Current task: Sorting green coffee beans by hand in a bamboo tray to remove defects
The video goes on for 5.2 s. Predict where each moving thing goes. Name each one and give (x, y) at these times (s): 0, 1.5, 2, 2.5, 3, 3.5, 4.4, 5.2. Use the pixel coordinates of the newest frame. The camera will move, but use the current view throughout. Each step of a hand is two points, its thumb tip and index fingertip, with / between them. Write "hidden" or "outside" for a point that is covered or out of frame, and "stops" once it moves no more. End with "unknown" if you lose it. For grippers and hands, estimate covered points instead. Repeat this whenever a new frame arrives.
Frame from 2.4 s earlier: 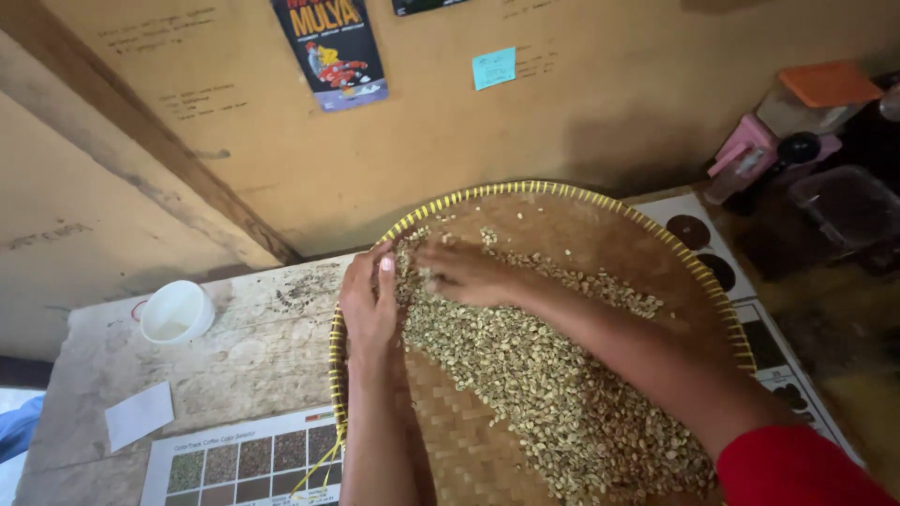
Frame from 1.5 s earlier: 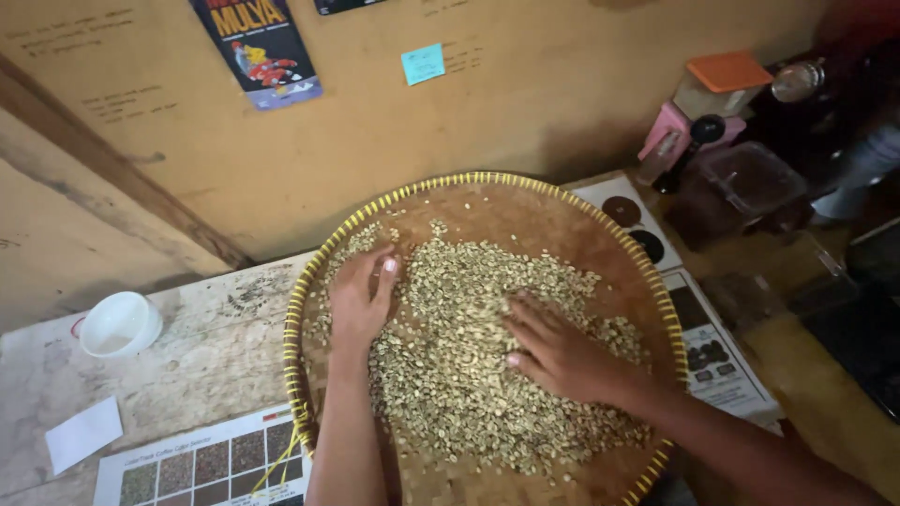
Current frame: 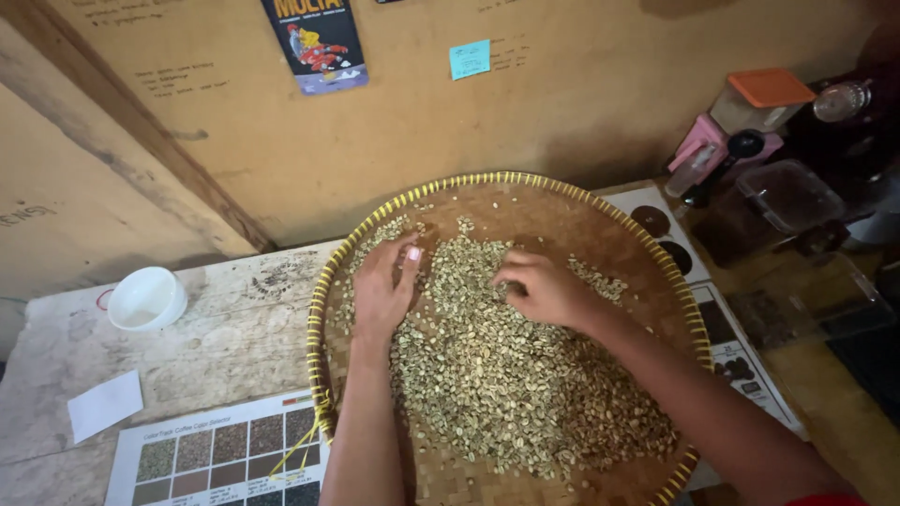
pile of green coffee beans: (509, 358) (515, 355) (515, 355) (516, 346) (522, 332) (517, 336) (522, 344) (521, 348)
left hand: (415, 251)/(417, 238) (416, 253)/(420, 236) (409, 255)/(409, 240) (404, 255)/(408, 242) (394, 251)/(396, 233) (395, 248)/(398, 233) (404, 253)/(405, 237) (403, 249)/(406, 233)
right hand: (509, 293)/(500, 292) (613, 307)/(607, 298) (776, 299)/(776, 288) (501, 403)/(471, 375) (407, 466)/(394, 431) (510, 341)/(503, 320) (548, 359)/(539, 330) (550, 350)/(548, 356)

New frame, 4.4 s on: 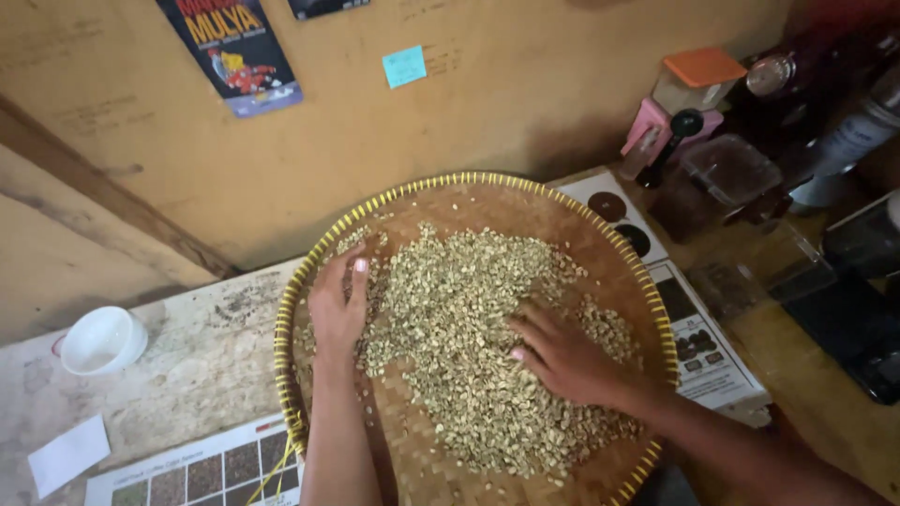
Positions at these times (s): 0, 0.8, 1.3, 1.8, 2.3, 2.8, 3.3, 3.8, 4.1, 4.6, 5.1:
right hand: (516, 356)/(506, 328) (517, 347)/(516, 353) (508, 350)/(512, 355) (520, 336)/(523, 346) (536, 345)/(533, 345) (525, 335)/(519, 343) (466, 362)/(455, 360) (445, 393)/(447, 386) (442, 394)/(438, 384) (438, 395)/(433, 384) (438, 394)/(430, 390)

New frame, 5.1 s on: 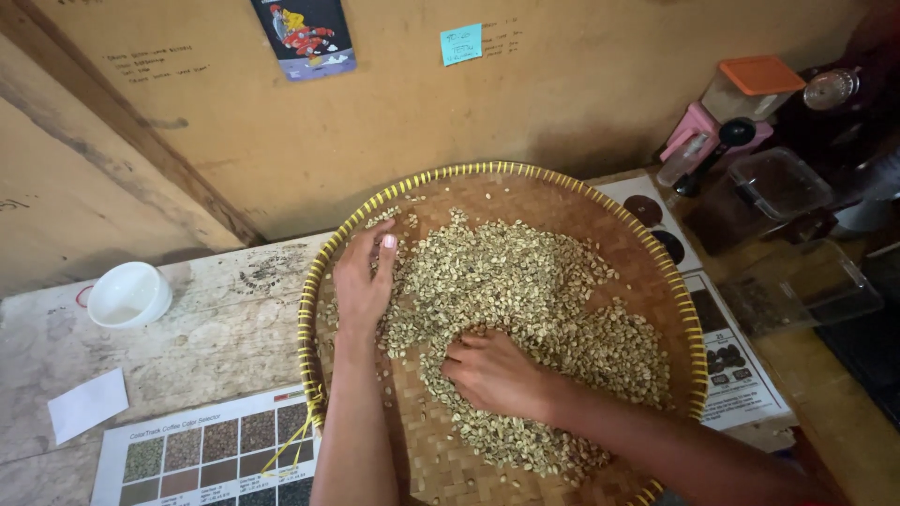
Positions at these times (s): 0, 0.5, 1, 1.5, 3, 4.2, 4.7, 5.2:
right hand: (458, 381)/(450, 376) (472, 376)/(453, 366) (465, 378)/(456, 372) (465, 358)/(463, 362) (527, 380)/(516, 379) (557, 356)/(565, 377) (498, 389)/(493, 391) (491, 388)/(489, 384)

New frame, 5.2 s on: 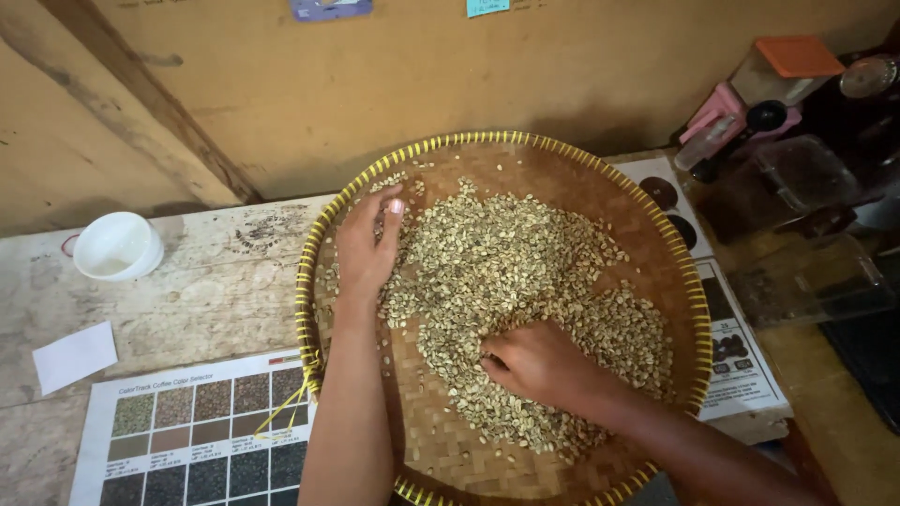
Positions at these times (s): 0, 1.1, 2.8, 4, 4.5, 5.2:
left hand: (398, 203)/(401, 187) (399, 202)/(402, 187) (386, 207)/(390, 192) (375, 205)/(380, 187) (381, 208)/(384, 190) (381, 210)/(385, 189)
right hand: (492, 365)/(490, 361) (533, 321)/(528, 330) (500, 377)/(441, 365) (522, 439)/(509, 432) (536, 461)/(519, 444) (525, 451)/(512, 434)

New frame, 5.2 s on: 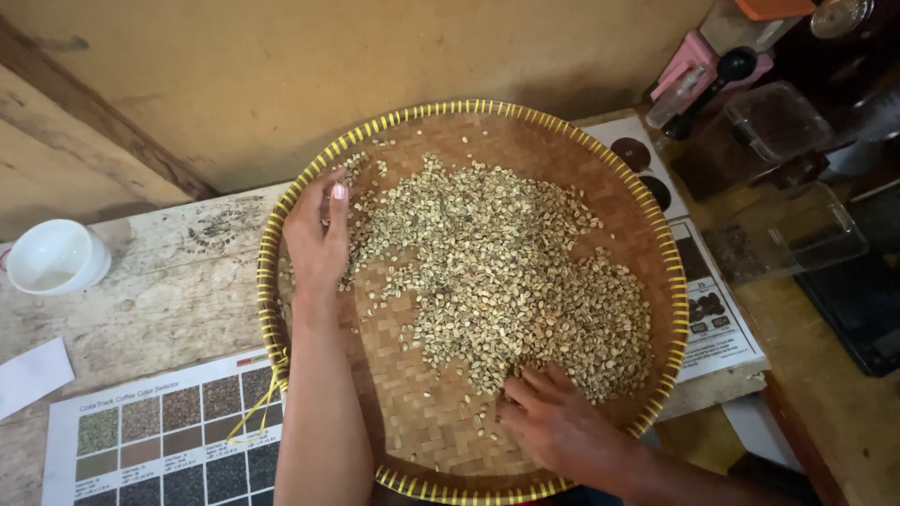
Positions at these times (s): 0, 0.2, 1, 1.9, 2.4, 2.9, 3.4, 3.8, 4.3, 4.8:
left hand: (338, 193)/(344, 171) (339, 192)/(344, 169) (349, 190)/(353, 173) (350, 191)/(354, 174) stops
right hand: (512, 427)/(498, 411) (511, 432)/(492, 418) (567, 363)/(573, 384) (527, 361)/(515, 344) (584, 401)/(571, 394) (588, 411)/(580, 406) (576, 435)/(578, 440) (567, 449)/(585, 452) (597, 379)/(600, 388) (575, 380)/(589, 392)

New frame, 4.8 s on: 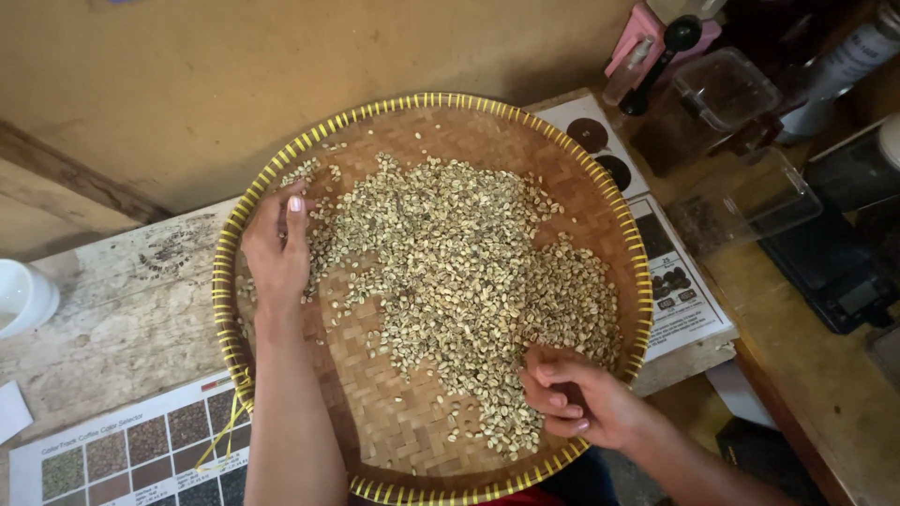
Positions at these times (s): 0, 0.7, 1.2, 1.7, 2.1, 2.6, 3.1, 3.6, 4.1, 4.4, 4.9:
right hand: (538, 374)/(554, 384) (483, 403)/(485, 398) (470, 383)/(471, 393) (489, 373)/(455, 377) (531, 348)/(544, 351) (756, 190)/(739, 185) (510, 294)/(515, 243) (437, 456)/(391, 423) (418, 254)/(407, 214) (422, 342)/(401, 321) (440, 369)/(407, 356)

